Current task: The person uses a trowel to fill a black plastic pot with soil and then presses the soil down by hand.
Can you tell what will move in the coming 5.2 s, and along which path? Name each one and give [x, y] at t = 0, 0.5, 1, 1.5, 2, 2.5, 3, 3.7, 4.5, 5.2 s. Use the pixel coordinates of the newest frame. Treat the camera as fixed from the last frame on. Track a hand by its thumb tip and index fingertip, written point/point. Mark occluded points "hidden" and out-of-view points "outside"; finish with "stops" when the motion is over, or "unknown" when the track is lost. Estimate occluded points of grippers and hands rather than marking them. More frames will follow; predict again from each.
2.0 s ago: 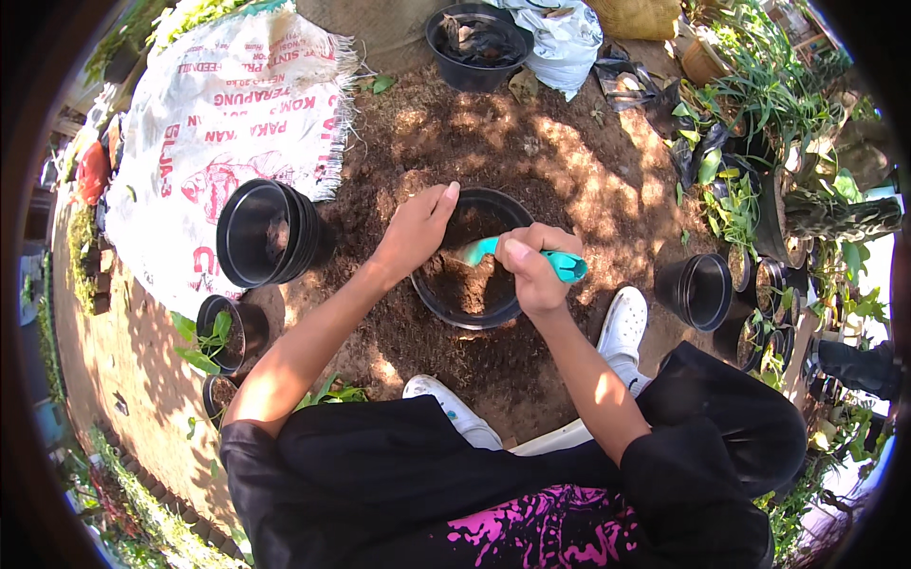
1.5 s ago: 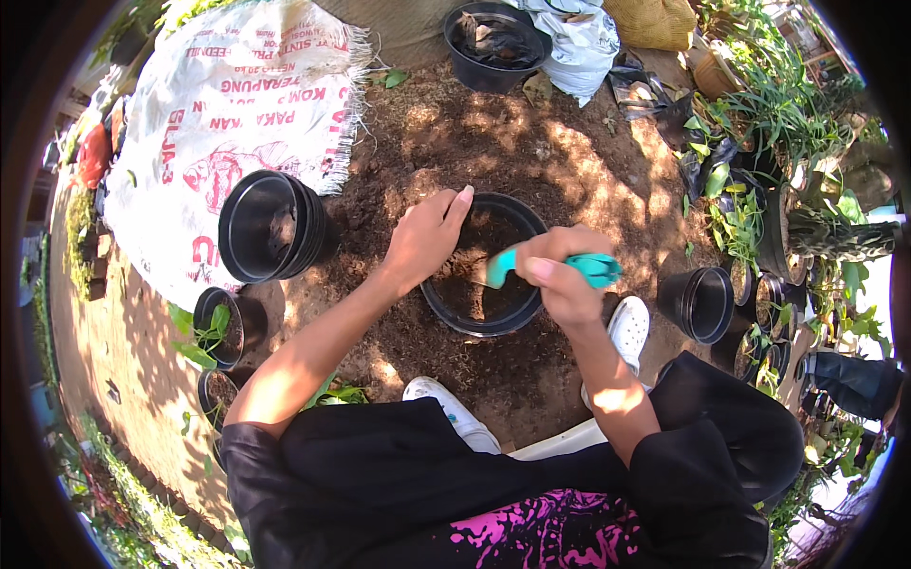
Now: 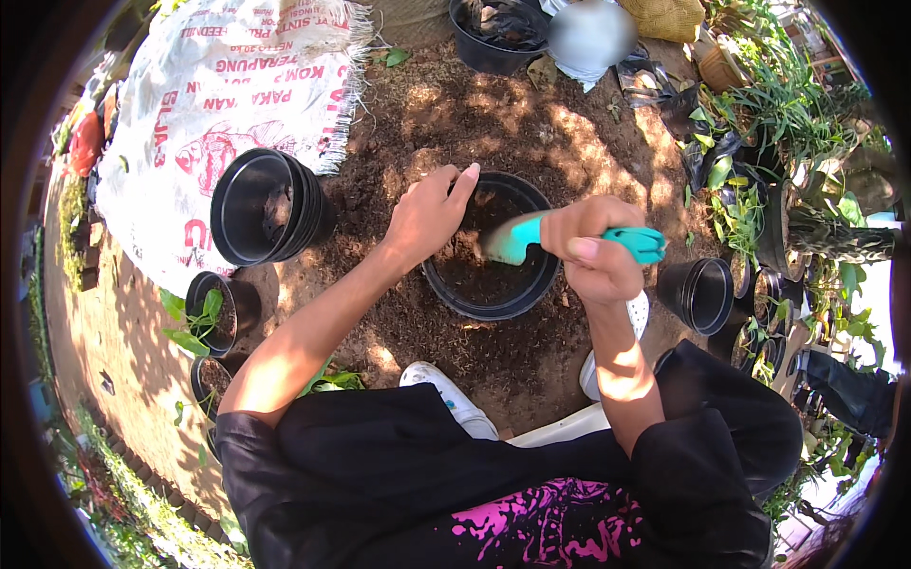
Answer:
teal garden trowel: [552, 238] [571, 258] [542, 262] [548, 259] [534, 243] [555, 241] [568, 247] [533, 240] [558, 239] [523, 252]
left hand: [475, 168]/[448, 197] [476, 167]/[450, 196] [478, 166]/[452, 194] [481, 167]/[459, 191] [474, 170]/[449, 196] [472, 166]/[452, 196] [467, 162]/[457, 199] [458, 157]/[449, 200] [469, 175]/[446, 159] [466, 170]/[447, 157]
right hand: [571, 241]/[581, 256] [580, 270]/[599, 278] [550, 266]/[563, 278] [566, 267]/[576, 278] [529, 230]/[555, 244] [625, 187]/[603, 221] [594, 211]/[604, 246] [555, 215]/[554, 245] [602, 218]/[611, 241] [535, 236]/[543, 257]

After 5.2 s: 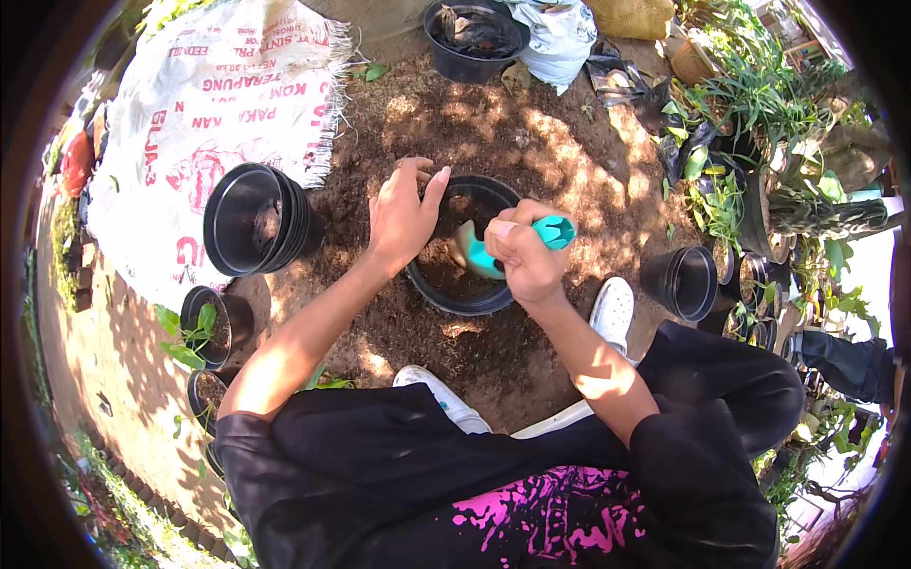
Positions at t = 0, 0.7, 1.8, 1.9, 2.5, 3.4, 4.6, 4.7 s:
teal garden trowel: [501, 248] [501, 245] [514, 234] [524, 232] [532, 238] [490, 215] [537, 224] [556, 218]
left hand: [445, 176]/[426, 165] [453, 177]/[439, 182] [456, 172]/[439, 184] [456, 171]/[436, 183] [430, 167]/[417, 181] [399, 227]/[393, 221] [401, 224]/[405, 233] [404, 224]/[409, 235]
right hand: [510, 232]/[520, 251] [515, 226]/[524, 247] [540, 204]/[559, 230] [561, 197]/[578, 227] [566, 210]/[571, 234] [447, 235]/[473, 240] [544, 197]/[556, 225] [570, 203]/[580, 228]

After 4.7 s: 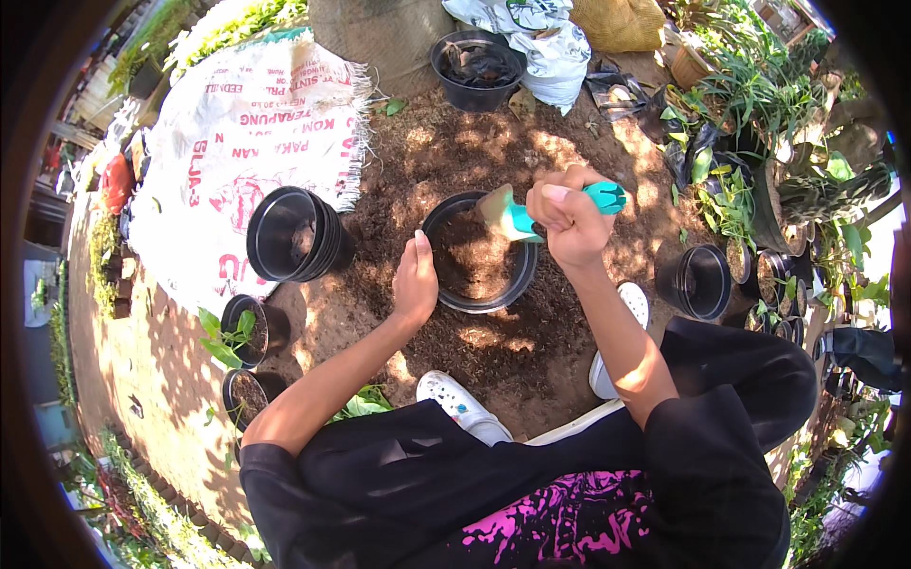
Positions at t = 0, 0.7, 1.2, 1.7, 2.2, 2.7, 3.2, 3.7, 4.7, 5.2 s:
teal garden trowel: [535, 213] [537, 224] [519, 244] [515, 241] [506, 158] [495, 193] [508, 231] [526, 214] [519, 237] [520, 227]
left hand: [421, 237]/[428, 249] [419, 235]/[426, 242] [419, 231]/[426, 239] [416, 236]/[423, 244] [411, 230]/[418, 233] stops
right hand: [545, 198]/[559, 221] [553, 211]/[562, 233] [535, 224]/[533, 242] [517, 219]/[523, 239] [488, 129]/[488, 151] [514, 140]/[514, 162] [512, 193]/[520, 218] [510, 197]/[523, 220] [527, 212]/[540, 234] [512, 198]/[525, 226]

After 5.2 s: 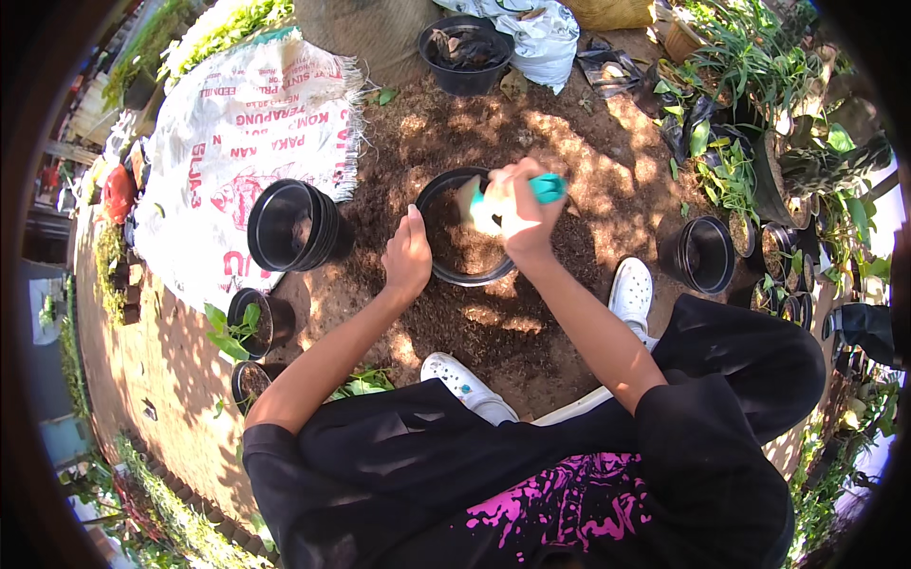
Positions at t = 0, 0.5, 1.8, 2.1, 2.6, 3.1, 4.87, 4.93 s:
teal garden trowel: [504, 201] [473, 206] [506, 210] [507, 211] [490, 215] [511, 195] [507, 223] [508, 222]
left hand: [412, 215]/[415, 216] [409, 212]/[413, 212] [419, 222]/[416, 207] [418, 224]/[415, 208] [412, 218]/[412, 214] [413, 215]/[411, 218] [437, 304]/[422, 191] [437, 302]/[423, 189]
right hand: [494, 173]/[509, 199] [446, 209]/[466, 217] [494, 202]/[510, 221] [497, 203]/[513, 222] [474, 201]/[499, 218] [510, 173]/[521, 196] [544, 226]/[533, 213] [548, 227]/[535, 212]

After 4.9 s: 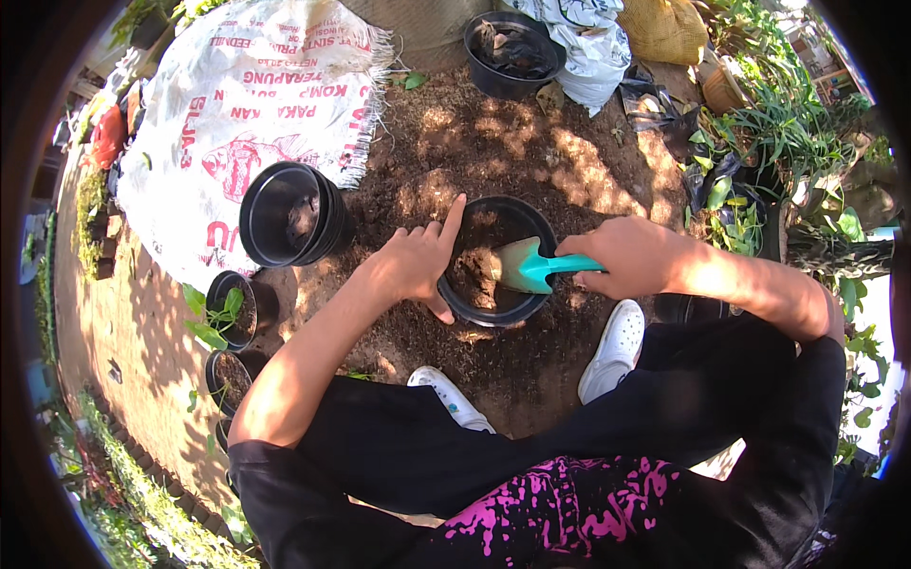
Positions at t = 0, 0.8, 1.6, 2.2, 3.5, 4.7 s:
teal garden trowel: [544, 266] [551, 256] [545, 245] [560, 259] [565, 247] [633, 221]
left hand: [449, 328]/[454, 203] [442, 310]/[451, 188] [427, 314]/[435, 190] [442, 314]/[447, 194] [455, 319]/[456, 193] [445, 325]/[439, 196]
right hand: [585, 282]/[572, 261] [575, 259]/[581, 262] [570, 252]/[570, 249] [582, 265]/[579, 253] [593, 252]/[590, 237] [663, 245]/[652, 236]

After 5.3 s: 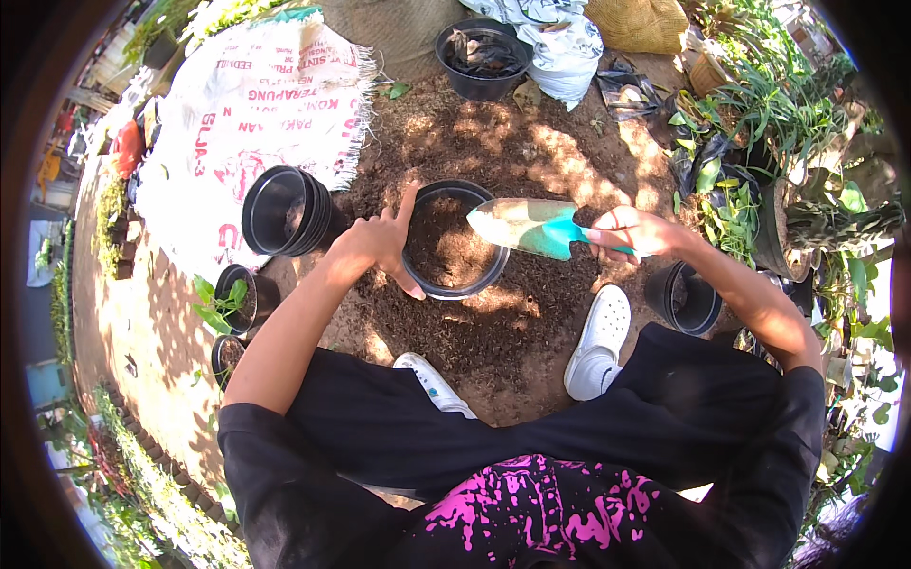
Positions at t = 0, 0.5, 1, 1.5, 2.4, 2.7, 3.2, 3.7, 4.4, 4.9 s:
teal garden trowel: [555, 229] [559, 213] [549, 224] [546, 226] [572, 203] [546, 167] [558, 251] [550, 259] [512, 233] [489, 226]
left hand: [414, 304]/[408, 186] [416, 304]/[408, 187] [415, 304]/[410, 186] [416, 302]/[408, 186] [419, 299]/[416, 182] [423, 301]/[415, 183] [434, 297]/[428, 182] [431, 295]/[428, 181] [432, 291]/[432, 179] [440, 285]/[439, 177]
right hand: [588, 232]/[598, 258] [587, 216]/[587, 250] [571, 229]/[581, 260] [567, 230]/[578, 265] [594, 204]/[592, 234] [581, 179]/[583, 180] [589, 258]/[616, 253] [587, 264]/[606, 259] [545, 234]/[533, 222] [523, 218]/[509, 207]

